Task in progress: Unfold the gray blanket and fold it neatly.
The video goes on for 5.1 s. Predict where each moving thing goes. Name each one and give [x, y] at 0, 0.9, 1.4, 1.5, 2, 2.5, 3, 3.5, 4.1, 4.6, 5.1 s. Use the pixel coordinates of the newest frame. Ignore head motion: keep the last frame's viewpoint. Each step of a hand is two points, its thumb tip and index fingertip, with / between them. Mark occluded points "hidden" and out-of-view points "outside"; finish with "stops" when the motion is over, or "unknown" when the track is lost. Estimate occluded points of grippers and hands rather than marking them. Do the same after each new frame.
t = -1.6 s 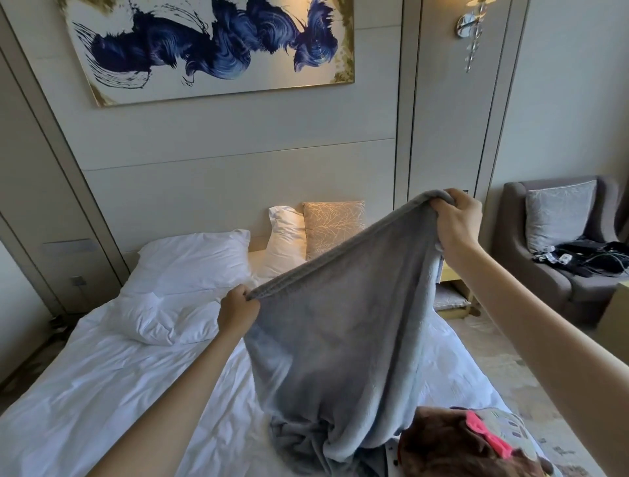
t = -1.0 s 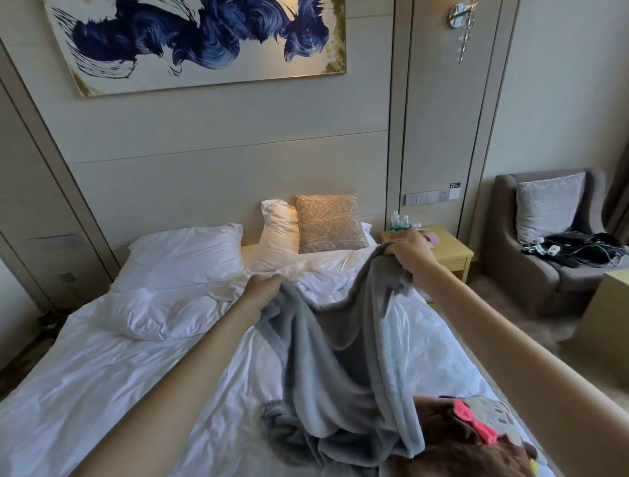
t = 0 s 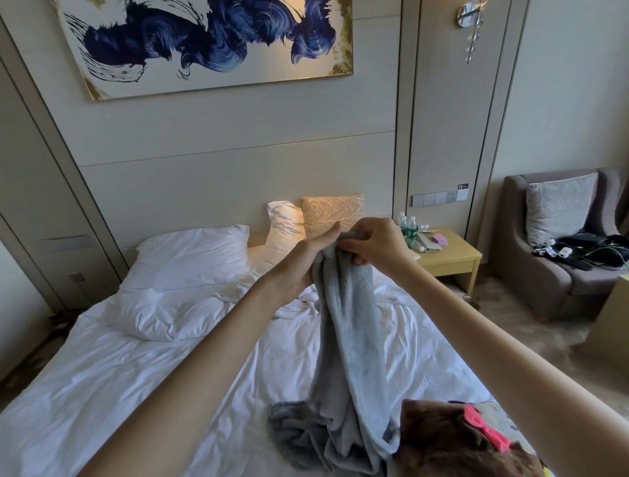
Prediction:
gray fleece blanket: [346, 364] [311, 325] [308, 312] [309, 316] [325, 375] hidden hidden outside [272, 260] [247, 176] [304, 422]
left hand: [343, 227]/[365, 239] [237, 213]/[238, 219] [211, 203]/[212, 198] [211, 201]/[210, 201] [56, 50]/[71, 56] unknown
right hand: [338, 243]/[351, 244] [371, 244]/[372, 234] [384, 195]/[392, 191] [390, 195]/[398, 193] [557, 25]/outside unknown

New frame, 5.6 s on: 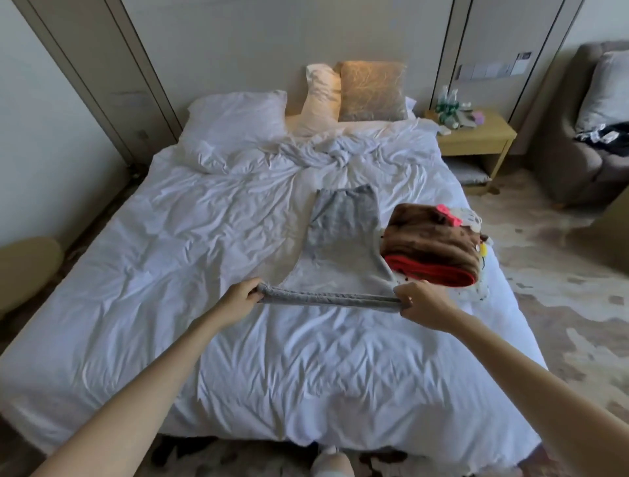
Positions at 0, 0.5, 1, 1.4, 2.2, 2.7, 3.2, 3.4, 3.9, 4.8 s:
gray fleece blanket: [339, 251] [339, 287] [336, 257] [339, 250] [342, 256] [342, 254] [341, 252] [341, 252] [342, 270] [330, 312]
left hand: [258, 293]/[260, 297] [257, 327]/[253, 332] [285, 253]/[284, 254] [300, 241]/[293, 235] [301, 307]/[296, 310] [305, 304]/[296, 304] [312, 290]/[305, 295] [306, 291]/[305, 293] [300, 330]/[297, 328] [262, 383]/[256, 386]
right hand: [408, 310]/[413, 308] [403, 357]/[411, 349] [388, 260]/[394, 252] [382, 235]/[381, 226] [377, 311]/[385, 311] [375, 303]/[380, 299] [377, 297]/[378, 290] [374, 295]/[375, 296] [384, 351]/[384, 353] [372, 411]/[383, 400]

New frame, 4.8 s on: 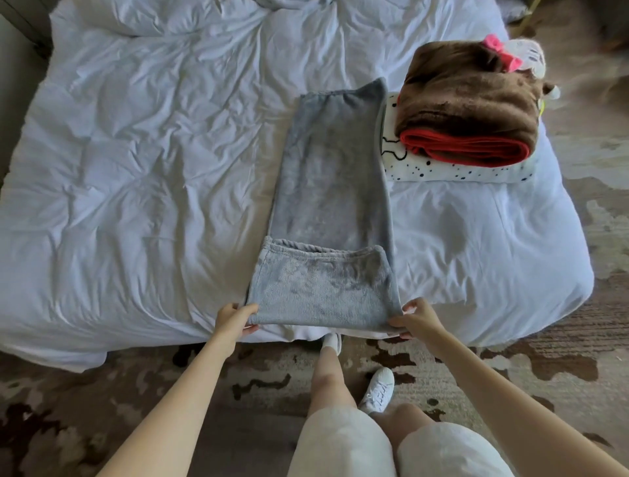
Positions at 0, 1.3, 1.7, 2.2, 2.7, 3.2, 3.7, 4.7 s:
gray fleece blanket: [331, 216] [338, 173] [334, 184] [330, 225] [333, 171] [335, 175] [323, 141] [487, 83]
left hand: [257, 308]/[250, 312] [291, 213]/[270, 215] [283, 228]/[280, 233] [271, 257]/[256, 254] [272, 154]/[271, 150] [302, 151]/[280, 159] [290, 110]/[293, 126] [435, 56]/[400, 74]
right hand: [390, 324]/[403, 311] [383, 226]/[389, 233] [380, 249]/[383, 248] [389, 277]/[392, 279] [400, 153]/[397, 160] [368, 166]/[387, 175] [362, 132]/[367, 138] [564, 86]/[595, 84]

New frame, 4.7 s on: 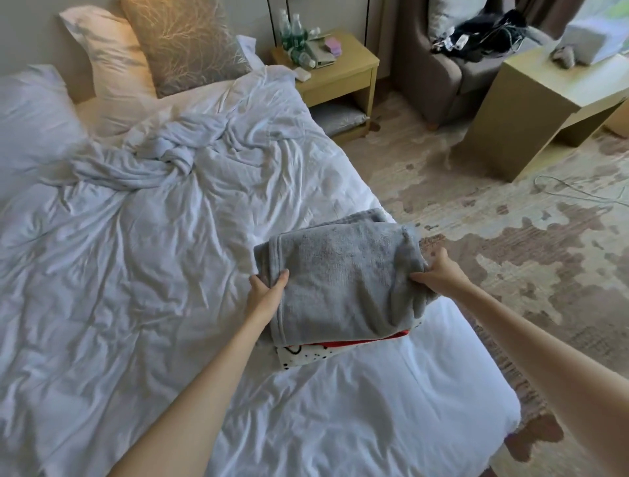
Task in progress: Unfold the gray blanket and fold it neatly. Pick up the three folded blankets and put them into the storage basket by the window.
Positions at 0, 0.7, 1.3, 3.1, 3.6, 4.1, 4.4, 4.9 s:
gray fleece blanket: [344, 280] [343, 277] [344, 283] [372, 244] [586, 138] outside hidden outside
brown blanket with red trim and pink bow: [359, 340] [359, 340] hidden [387, 318] [624, 338] outside hidden outside
white blanket with black spots: [310, 354] [310, 354] [310, 354] [319, 320] [482, 310] hidden hidden outside
left hand: [287, 269]/[264, 280] [312, 266]/[309, 243] [311, 276]/[308, 258] [312, 233]/[307, 240] [466, 81]/[429, 102] outside unknown
right hand: [408, 276]/[432, 261] [358, 260]/[354, 237] [372, 264]/[378, 243] [438, 235]/[425, 234] unknown

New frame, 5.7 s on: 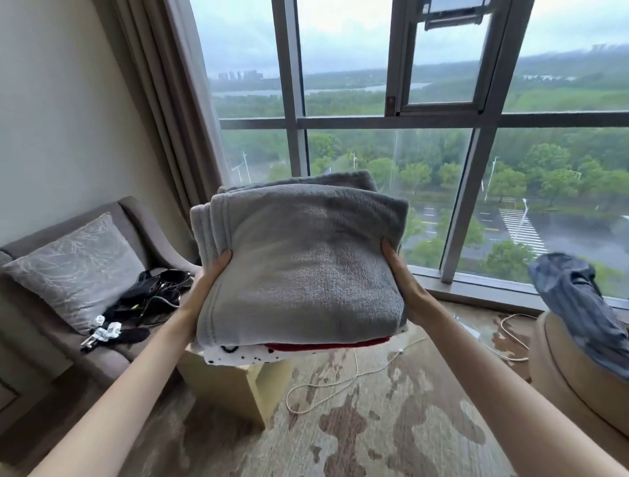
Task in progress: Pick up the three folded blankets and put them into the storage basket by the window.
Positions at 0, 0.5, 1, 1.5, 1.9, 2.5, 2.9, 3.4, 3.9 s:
gray fleece blanket: [305, 264] [324, 184] [316, 158] [322, 175] [322, 206] [315, 240] [312, 244] [314, 258] [314, 257]
brown blanket with red trim and pink bow: [329, 345] [337, 233] [318, 190] [313, 194] hidden hidden hidden [327, 249] [324, 246]
white blanket with black spots: [246, 355] [289, 228] [290, 182] [300, 186] [303, 211] hidden hidden hidden hidden
left hand: [229, 251]/[229, 246] [284, 170]/[281, 176] [290, 146]/[290, 150] [304, 163]/[302, 168] [308, 199]/[308, 204] [302, 231]/[298, 239] [300, 238]/[298, 239] [300, 252]/[295, 255] [311, 250]/[304, 247]
right hand: [380, 239]/[370, 243] [371, 168]/[367, 174] [346, 148]/[346, 155] [346, 169]/[345, 177] [343, 200]/[345, 205] [332, 237]/[333, 239] [329, 245]/[330, 239] [327, 257]/[335, 263] [317, 256]/[319, 253]

